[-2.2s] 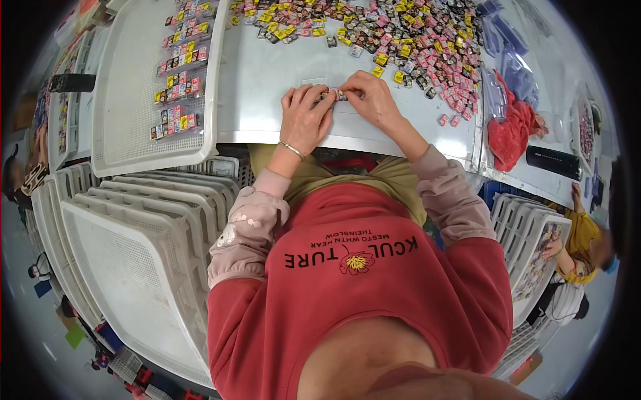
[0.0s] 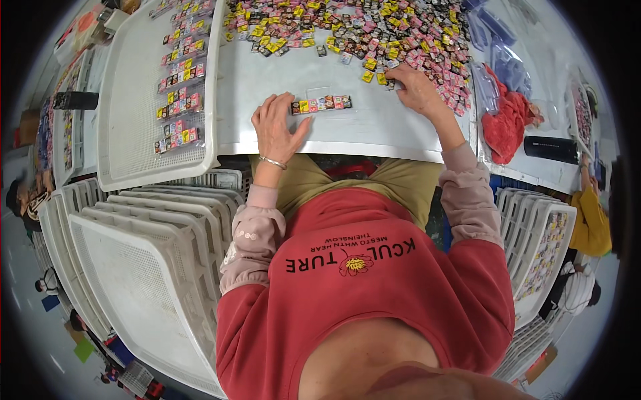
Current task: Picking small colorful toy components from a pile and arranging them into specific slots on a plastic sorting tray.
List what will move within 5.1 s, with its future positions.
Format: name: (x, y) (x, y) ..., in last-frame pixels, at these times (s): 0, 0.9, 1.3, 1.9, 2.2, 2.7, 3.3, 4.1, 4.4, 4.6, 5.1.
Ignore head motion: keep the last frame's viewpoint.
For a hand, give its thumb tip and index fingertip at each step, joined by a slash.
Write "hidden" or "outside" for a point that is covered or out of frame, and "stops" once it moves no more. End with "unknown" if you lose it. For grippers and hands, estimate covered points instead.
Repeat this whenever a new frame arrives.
clear plastic sorting tray: (320, 102) (304, 108) (305, 108) (322, 100) (323, 98) (321, 99) (315, 101) stops
black toy tile: (391, 83) (315, 93) (312, 94) stops
yellow toy tile: (368, 77) (368, 77) (368, 77) (368, 77) (368, 77) (364, 76) (315, 82) (318, 92) (321, 91) (317, 85) (314, 95)
left hand: (308, 119)/(293, 98) (311, 122)/(297, 103) (311, 124)/(303, 106) (316, 116)/(302, 93) (323, 119)/(315, 95) (318, 122)/(312, 96) stops
right hand: (398, 86)/(388, 75) (321, 95)/(320, 90) (315, 98)/(315, 95) (388, 48)/(381, 40) (377, 73)/(372, 64) (362, 82)/(359, 69) (320, 85)/(318, 79) (322, 90)/(320, 84) (323, 90)/(319, 85) (323, 86)/(320, 81) (321, 90)/(318, 89)

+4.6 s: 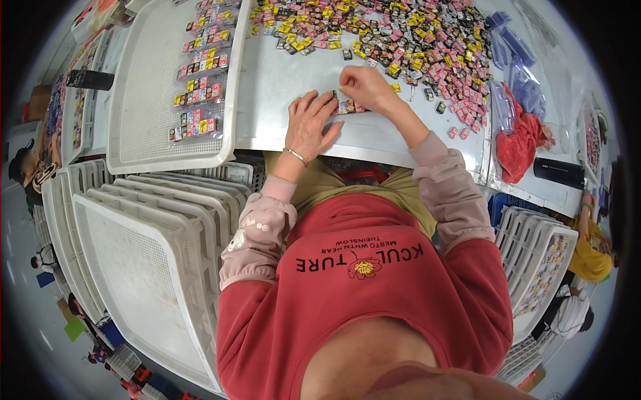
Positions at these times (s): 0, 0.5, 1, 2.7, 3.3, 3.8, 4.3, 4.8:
pink toy tile: hidden hidden hidden (349, 91) (388, 98) stops
left hand: (338, 124)/(335, 104) (337, 125)/(335, 103) (336, 124)/(334, 102) (326, 109)/(323, 89) (324, 102)/(327, 94) (321, 96)/(325, 91) (342, 118)/(340, 89) (329, 115)/(325, 93)
right hand: (345, 90)/(343, 84) (343, 93)/(339, 92) (393, 53)/(394, 47) (347, 90)/(348, 83) (387, 99)/(390, 94) (351, 87)/(348, 79) (403, 78)/(398, 69) (385, 102)/(382, 88)

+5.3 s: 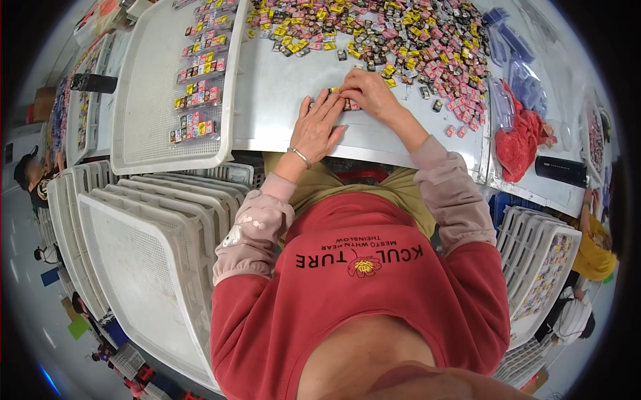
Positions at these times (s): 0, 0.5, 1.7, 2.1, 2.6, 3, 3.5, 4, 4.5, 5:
clear plastic sorting tray: (338, 101) (337, 100) (340, 100) (335, 101) (342, 100) (309, 45) (167, 3) (186, 4) hidden hidden
yellow toy tile: (335, 91) (335, 91) (335, 91) (335, 91) (343, 90) (311, 30) outside hidden hidden hidden
pink toy tile: (342, 92) hidden hidden (342, 89) (350, 90) (327, 36) outside hidden hidden hidden
left hand: (343, 127)/(342, 99) (343, 127)/(342, 98) (346, 120)/(346, 90) (304, 97)/(295, 82) (305, 99)/(302, 101) (281, 47)/(290, 40) (161, 9)/(164, 7) (177, 6)/(177, 9) outside/(169, 4) (308, 54)/(308, 54)
right hand: (345, 94)/(344, 90) (350, 93)/(342, 91) (382, 103)/(367, 92) (384, 90)/(378, 80) (368, 93)/(373, 96) (351, 44)/(350, 47) (300, 88)/(300, 91) (301, 96)/(300, 92) (290, 98)/(291, 96) (456, 76)/(457, 69)

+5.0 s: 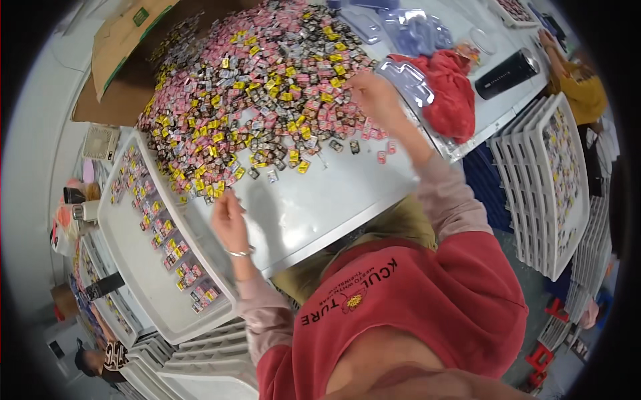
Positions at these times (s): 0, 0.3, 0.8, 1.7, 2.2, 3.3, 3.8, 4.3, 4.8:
clear plastic sorting tray: (406, 81) (391, 74) (402, 77) (290, 212) stops
gray toy tile: (272, 176) (272, 176) (272, 176) (272, 176) (275, 169) (277, 221) (275, 221) hidden hidden
yellow toy tile: (302, 167) (302, 167) (302, 167) (302, 167) (302, 167) (302, 167) (303, 164) (282, 218) (280, 220)
left hand: (230, 196)/(231, 193) (273, 217)/(273, 214) (275, 216)/(275, 212) (270, 221)/(262, 216) (293, 223)/(272, 217) (291, 228)/(278, 218) stops
right hand: (348, 100)/(344, 93) (396, 87)/(401, 81) (395, 76)/(400, 78) (307, 200)/(301, 200) (280, 171)/(277, 160) (297, 198)/(283, 191) (310, 161)/(300, 154) (289, 212)/(285, 210) (292, 197)/(287, 193)

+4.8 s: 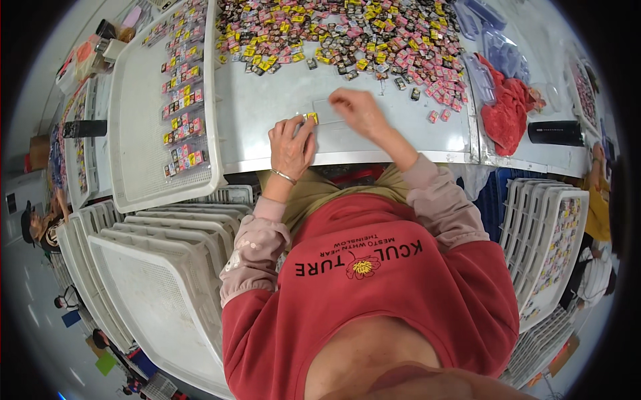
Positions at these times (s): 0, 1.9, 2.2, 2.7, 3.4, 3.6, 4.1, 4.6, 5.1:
black toy tile: hidden (328, 112) (324, 110) (347, 93) (366, 90) (371, 90) stops
black toy tile: hidden hidden hidden hidden (342, 74) (327, 112) (322, 114) (318, 117) (318, 117)
right hand: (334, 106)/(331, 100) (333, 114)/(328, 105) (331, 115)/(325, 105) (348, 100)/(342, 90) (346, 83)/(344, 70) (330, 115)/(328, 108) (321, 117)/(320, 116) (419, 81)/(421, 74) (412, 84)/(416, 69)

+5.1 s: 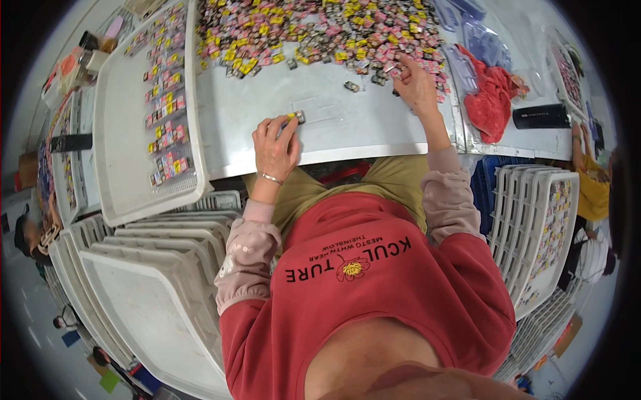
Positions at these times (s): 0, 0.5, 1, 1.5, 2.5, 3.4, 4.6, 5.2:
pink toy tile: (392, 69) (309, 112) (308, 118) (302, 118) stops
gray toy tile: hidden hidden hidden hidden (336, 106) (363, 93) stops
left hand: (292, 136)/(297, 120) (304, 138)/(306, 119) (300, 137)/(305, 119) (276, 132)/(268, 113) (310, 133)/(298, 104) (266, 136)/(261, 123) (290, 138)/(281, 120) (276, 135)/(272, 119)
right hand: (393, 78)/(397, 64) (313, 112)/(315, 109) (315, 110)/(315, 110) (343, 23)/(340, 16) (332, 100)/(332, 97) (364, 48)/(358, 40) (357, 41)/(353, 33) (336, 36)/(329, 34)

